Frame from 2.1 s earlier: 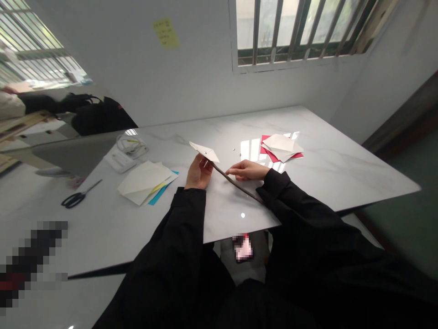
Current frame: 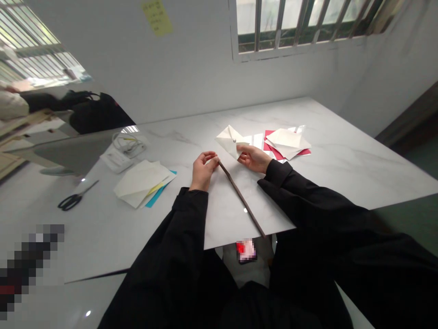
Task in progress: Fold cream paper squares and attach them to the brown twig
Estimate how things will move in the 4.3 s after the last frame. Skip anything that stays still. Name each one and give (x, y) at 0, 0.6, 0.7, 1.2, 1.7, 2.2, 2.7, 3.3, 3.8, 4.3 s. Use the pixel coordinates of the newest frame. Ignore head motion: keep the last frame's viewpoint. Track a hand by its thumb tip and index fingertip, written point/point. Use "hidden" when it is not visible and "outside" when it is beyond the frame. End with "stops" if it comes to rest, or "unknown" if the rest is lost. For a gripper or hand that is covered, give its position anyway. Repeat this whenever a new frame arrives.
folded cream paper square: (231, 142) (224, 150) stops
left hand: (219, 157)/(214, 154) (225, 159)/(220, 152) (225, 159)/(220, 152) (225, 157)/(222, 154) (223, 156)/(222, 155) (223, 157)/(218, 151) stops
right hand: (235, 149)/(234, 145) (228, 154)/(231, 149) (227, 155)/(231, 150) (222, 158)/(229, 154) (223, 160)/(225, 154) (225, 160)/(227, 155) (224, 158)/(226, 153) stops

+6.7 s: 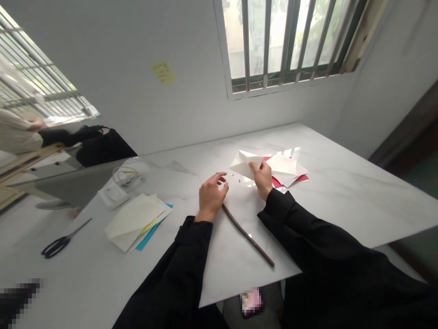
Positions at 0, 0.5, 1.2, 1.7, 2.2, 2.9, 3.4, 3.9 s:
folded cream paper square: (246, 164) (232, 172) (230, 169) (233, 179) (238, 173) (228, 177) (220, 178) (112, 189)
left hand: (226, 184)/(228, 175) (223, 172)/(217, 163) (219, 168)/(216, 165) (223, 171)/(227, 175) (232, 179)/(231, 177) (212, 167)/(210, 183) (199, 170)/(203, 181) (94, 202)/(107, 204)
right hand: (251, 163)/(251, 162) (236, 170)/(240, 166) (239, 172)/(237, 168) (235, 173)/(236, 166) (244, 163)/(245, 163) (234, 169)/(240, 179) (232, 182)/(237, 186) (234, 175)/(236, 179)

